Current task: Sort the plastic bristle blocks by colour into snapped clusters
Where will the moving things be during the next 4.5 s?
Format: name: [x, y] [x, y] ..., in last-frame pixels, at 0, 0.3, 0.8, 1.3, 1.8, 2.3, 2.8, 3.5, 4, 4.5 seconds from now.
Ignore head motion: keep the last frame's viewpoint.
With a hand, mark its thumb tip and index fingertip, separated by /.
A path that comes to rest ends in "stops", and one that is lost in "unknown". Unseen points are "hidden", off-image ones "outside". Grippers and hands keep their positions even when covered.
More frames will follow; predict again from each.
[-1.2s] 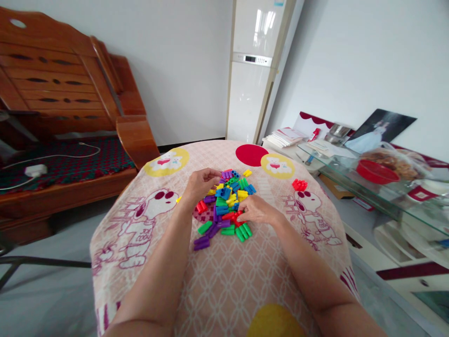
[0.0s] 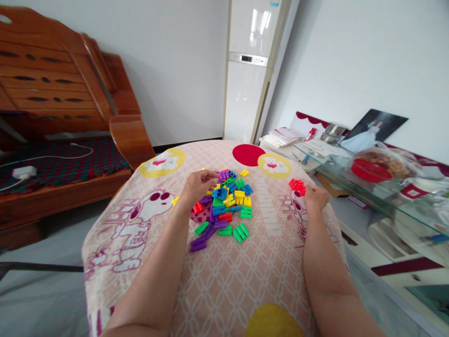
red plastic block: hidden hidden hidden hidden hidden [221, 175] [226, 174] [242, 173] [296, 186] hidden
left hand: [220, 181]/[219, 178] [220, 181]/[219, 178] [215, 181]/[215, 178] [205, 186]/[207, 182] [193, 184]/[197, 182] stops
right hand: [308, 185]/[308, 191] [310, 184]/[303, 187] [274, 179]/[271, 182] [226, 211]/[225, 211] [224, 176]/[219, 172] [230, 195]/[225, 196] [232, 173]/[226, 170] [243, 176]/[240, 173] [294, 187]/[293, 184] [278, 183]/[275, 182]

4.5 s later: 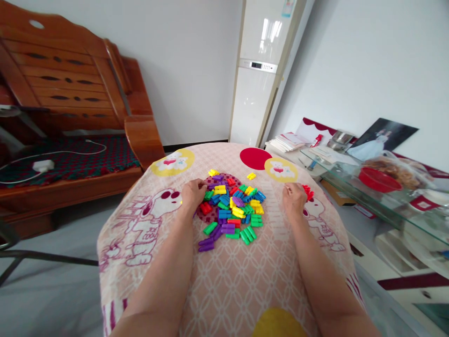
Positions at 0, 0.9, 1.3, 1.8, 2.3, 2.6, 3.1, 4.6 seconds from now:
red plastic block: [234, 190] [251, 189] [308, 194] [307, 196] [306, 196] [306, 196] [306, 196] hidden
red plastic block: [234, 223] [234, 223] [234, 223] [234, 223] [234, 223] [234, 222] [260, 199] hidden
left hand: [204, 186]/[205, 185] [204, 186]/[206, 185] [204, 186]/[205, 185] [204, 186]/[206, 185] [197, 183]/[202, 181] stops
right hand: [286, 188]/[282, 186] [253, 189]/[250, 188] [308, 197]/[307, 195] [312, 199]/[311, 198] [245, 208]/[240, 212] [236, 226]/[231, 226] [259, 201]/[259, 198] [287, 181]/[286, 178]

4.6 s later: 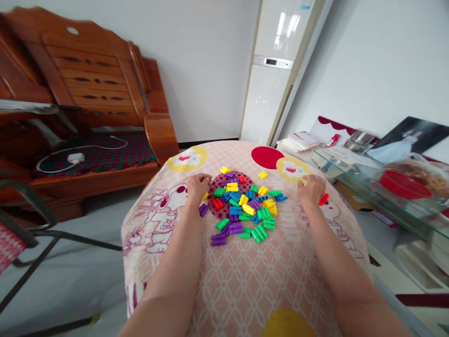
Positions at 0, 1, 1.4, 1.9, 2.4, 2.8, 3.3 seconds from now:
red plastic block: [218, 204] [213, 207] [265, 180] [312, 192] [312, 191] [318, 207] [318, 207]
right hand: [300, 181]/[299, 179] [212, 208]/[214, 206] [268, 181]/[264, 176] [315, 190]/[313, 190] [309, 190]/[307, 188] [255, 176]/[250, 177] [244, 179]/[240, 178]

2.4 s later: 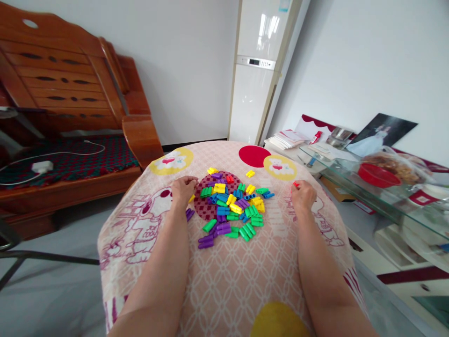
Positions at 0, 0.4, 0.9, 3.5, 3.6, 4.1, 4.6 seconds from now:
red plastic block: [297, 186] [303, 201] [303, 201] hidden hidden hidden hidden
left hand: [194, 182]/[197, 179] [195, 182]/[198, 180] [196, 182]/[198, 180] [196, 181]/[197, 179] [196, 181]/[197, 179] [200, 182]/[202, 180] [216, 187]/[220, 184]
right hand: [294, 186]/[293, 184] [241, 176]/[237, 177] [231, 179]/[228, 178] [270, 195]/[268, 190] [264, 197]/[263, 190] [255, 205]/[250, 197] [263, 209]/[258, 205]

